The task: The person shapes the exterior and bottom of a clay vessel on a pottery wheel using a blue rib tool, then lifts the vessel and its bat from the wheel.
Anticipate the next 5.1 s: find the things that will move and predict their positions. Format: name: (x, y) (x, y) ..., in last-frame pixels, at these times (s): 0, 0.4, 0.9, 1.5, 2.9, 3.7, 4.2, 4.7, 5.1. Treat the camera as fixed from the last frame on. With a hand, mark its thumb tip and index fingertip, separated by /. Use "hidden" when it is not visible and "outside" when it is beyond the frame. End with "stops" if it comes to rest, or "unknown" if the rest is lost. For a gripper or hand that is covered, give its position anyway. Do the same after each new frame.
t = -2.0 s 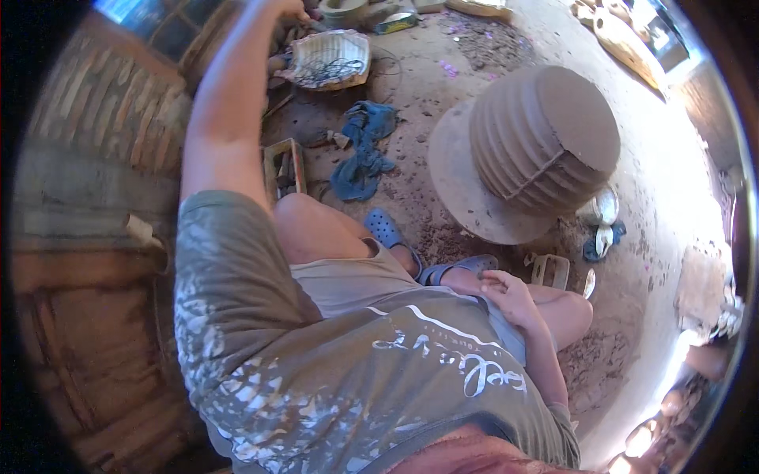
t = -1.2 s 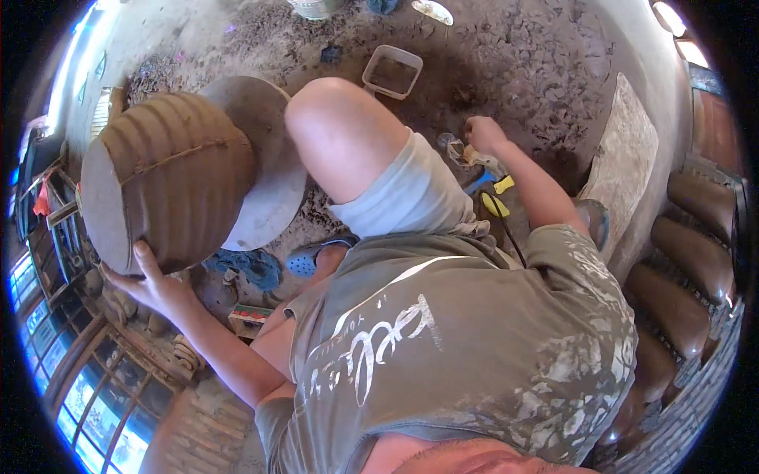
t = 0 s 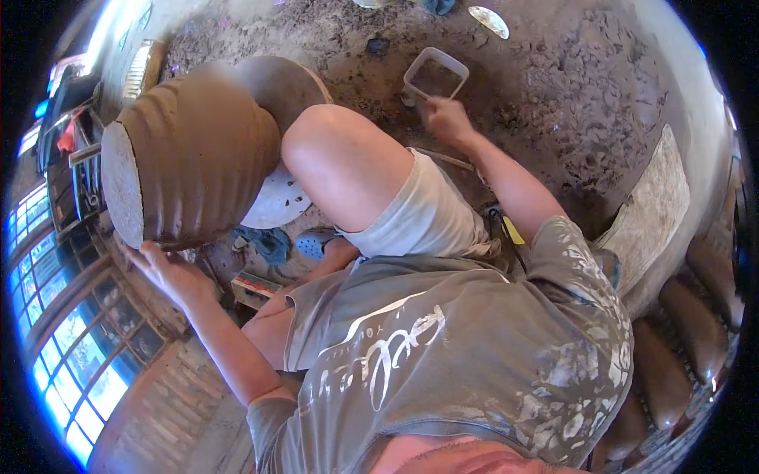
ribbed clay vessel: (187, 160) (182, 161) (170, 177) (166, 177) (176, 173) (178, 174) (180, 175) (171, 166) (175, 177)
round pottery wheel bat: (275, 136) (282, 138) (284, 159) (278, 144) stops
blue rib tool: (421, 107) (436, 86) (456, 61) (109, 178) (143, 200) (144, 206) (132, 207) (110, 171) (163, 216)
left hand: (146, 231)/(128, 234) (155, 236)/(132, 233) (162, 241)/(128, 195) (194, 198)/(141, 213) (185, 190)/(130, 191) (173, 201)/(126, 184) (196, 200)/(131, 193) (205, 193)/(137, 206) (189, 211)/(130, 189)
right hand: (430, 111)/(427, 110) (440, 73)/(440, 74) (443, 45)/(447, 48) (104, 167)/(101, 167) (132, 191)/(132, 191) (140, 197)/(141, 197) (127, 200)/(126, 197) (108, 164)/(105, 163) (151, 201)/(147, 200)

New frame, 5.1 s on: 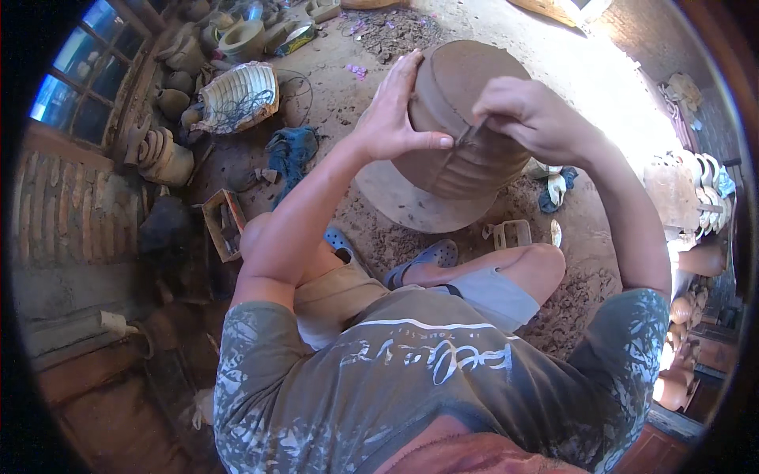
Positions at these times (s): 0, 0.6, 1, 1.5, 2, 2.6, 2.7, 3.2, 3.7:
blue rib tool: (472, 130) (460, 23) (433, 30) (450, 96) (414, 65) (457, 51) (458, 85) (470, 80) (463, 88)
left hand: (450, 145)/(415, 54) (478, 157)/(408, 74) (477, 155)/(404, 72) (448, 140)/(403, 55) (465, 150)/(408, 58) (464, 144)/(401, 58) (459, 142)/(402, 56) (450, 132)/(408, 48) (436, 121)/(414, 44)
right hand: (494, 122)/(485, 112) (480, 35)/(471, 24) (449, 31)/(442, 20) (460, 88)/(446, 82) (440, 60)/(426, 52) (478, 53)/(473, 43) (480, 83)/(469, 69) (494, 81)/(486, 66) (494, 88)/(485, 76)

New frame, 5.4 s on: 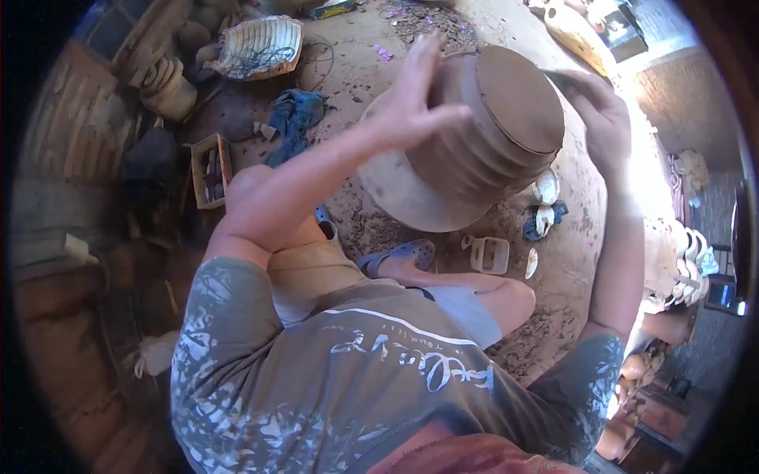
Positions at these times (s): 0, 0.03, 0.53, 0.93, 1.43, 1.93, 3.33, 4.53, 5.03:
ribbed clay vessel: (484, 124) (485, 123) (477, 130) (485, 124) (471, 129) (476, 122) (477, 120) (485, 123) (501, 126)
round pottery wheel bat: (429, 172) (429, 171) (426, 172) (430, 170) (435, 170) (439, 168) (442, 170) (442, 167) (459, 173)
blue rib tool: (560, 81) (554, 73) (482, 112) (518, 65) (455, 85) (538, 65) (569, 132) (559, 141) (493, 142)
left hand: (468, 119)/(437, 38) (478, 136)/(440, 46) (464, 143)/(454, 50) (466, 141)/(431, 45) (455, 134)/(443, 45) (446, 94)/(419, 23) (444, 118)/(437, 25) (501, 246)/(472, 138) (500, 276)/(493, 171)
right hand: (561, 98)/(548, 84) (554, 84)/(541, 69) (503, 105)/(492, 98) (528, 74)/(514, 59) (474, 86)/(463, 75) (546, 84)/(526, 66) (556, 144)/(557, 133) (554, 153)/(555, 140) (518, 165)/(522, 150)

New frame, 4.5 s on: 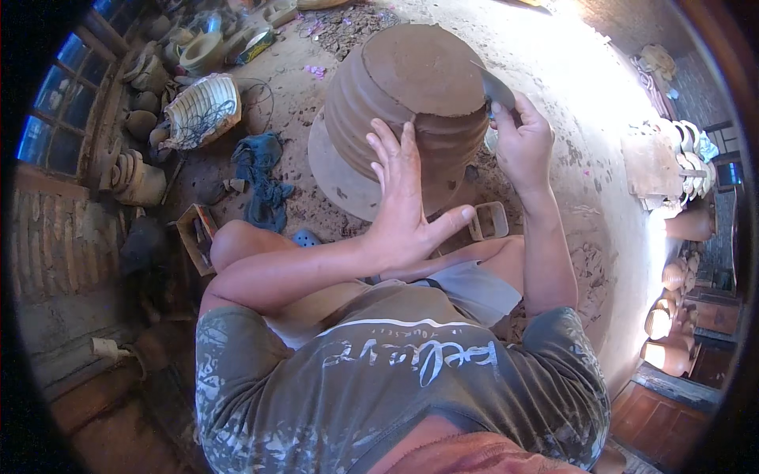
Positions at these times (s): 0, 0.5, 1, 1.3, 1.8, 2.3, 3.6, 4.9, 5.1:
ribbed clay vessel: (407, 104) (420, 101) (427, 104) (424, 109) (421, 110) (425, 109) (422, 103) (410, 99) (422, 102)
round pottery wheel bat: (382, 164) (395, 163) (409, 165) (410, 168) (411, 168) (413, 168) (407, 166) stops
blue rib tool: (496, 89) (421, 119) (484, 55) (475, 82) (501, 97) (494, 107) (503, 60) (468, 84) (498, 68)
left hand: (470, 216)/(401, 124) (474, 247)/(433, 146) (439, 122)/(442, 64) (449, 120)/(443, 70) (444, 123)/(443, 71) (447, 127)/(449, 71) (465, 110)/(449, 66) (465, 113)/(449, 61) (447, 117)/(442, 53)
right hand: (495, 103)/(492, 90) (455, 130)/(455, 115) (494, 71)/(491, 61) (493, 99)/(487, 85) (498, 114)/(485, 108) (487, 118)/(482, 123) (502, 72)/(499, 61) (483, 105)/(479, 89) (500, 84)/(497, 77)

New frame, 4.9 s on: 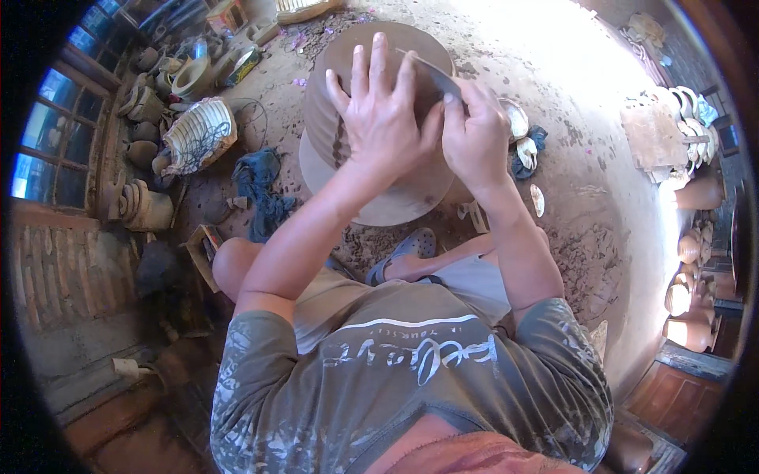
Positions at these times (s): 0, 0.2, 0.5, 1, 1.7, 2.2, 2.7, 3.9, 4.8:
round pottery wheel bat: (377, 166) (380, 165) (381, 166) (376, 167) (378, 167) (381, 168) (383, 167) (378, 164) (362, 170)
blue rib tool: (434, 77) (466, 56) (442, 58) (400, 93) (437, 71) (498, 91) (432, 108) (431, 151) (339, 37)
left hand: (437, 107)/(411, 57) (417, 114)/(401, 51) (399, 117)/(383, 61) (419, 115)/(389, 72) (423, 104)/(401, 65) (396, 123)/(402, 83) (386, 110)/(385, 80) (378, 113)/(382, 87) (411, 144)/(325, 93)
right hand: (453, 95)/(447, 80) (470, 72)/(467, 64) (454, 74)/(451, 67) (426, 105)/(424, 94) (452, 91)/(447, 80) (490, 106)/(484, 91) (461, 118)/(439, 102) (457, 151)/(439, 140) (343, 32)/(335, 29)

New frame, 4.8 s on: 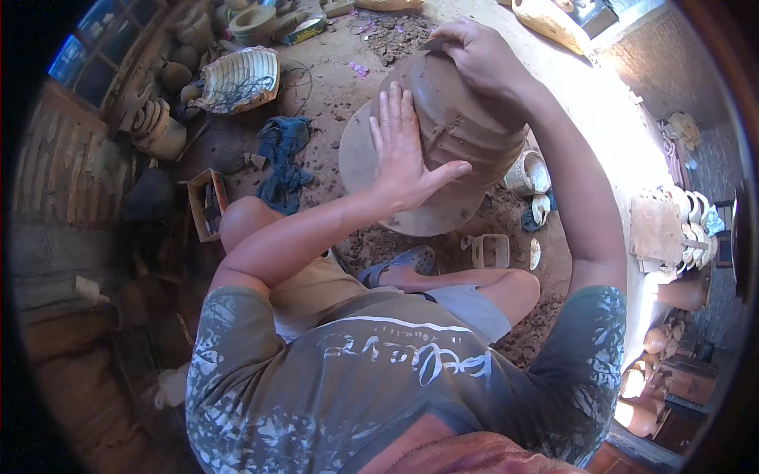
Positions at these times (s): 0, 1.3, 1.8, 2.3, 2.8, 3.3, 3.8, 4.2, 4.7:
ribbed clay vessel: (457, 124) (461, 123) (457, 126) (442, 128) (424, 123) (428, 120) (430, 116) (432, 116) (447, 123)
round pottery wheel bat: (413, 175) (422, 167) (421, 175) (415, 176) (407, 176) (409, 171) (408, 173) (412, 175) (427, 180)
blue rib tool: (436, 45) (551, 100) (423, 62) (449, 124) (530, 203) (492, 235) (538, 185) (489, 161) (484, 171)
left hand: (466, 169)/(404, 90) (472, 205)/(448, 110) (439, 155)/(399, 71) (396, 80)/(386, 40) (358, 167)/(348, 138) (398, 266)/(413, 231) (357, 203)/(351, 148) (353, 189)/(342, 124) (399, 181)/(368, 85)
right hand: (443, 42)/(435, 35) (549, 86)/(538, 69) (437, 61)/(426, 53) (463, 118)/(453, 119) (533, 213)/(528, 205) (492, 233)/(493, 223) (535, 191)/(539, 178) (510, 173)/(506, 157) (508, 178)/(501, 162)

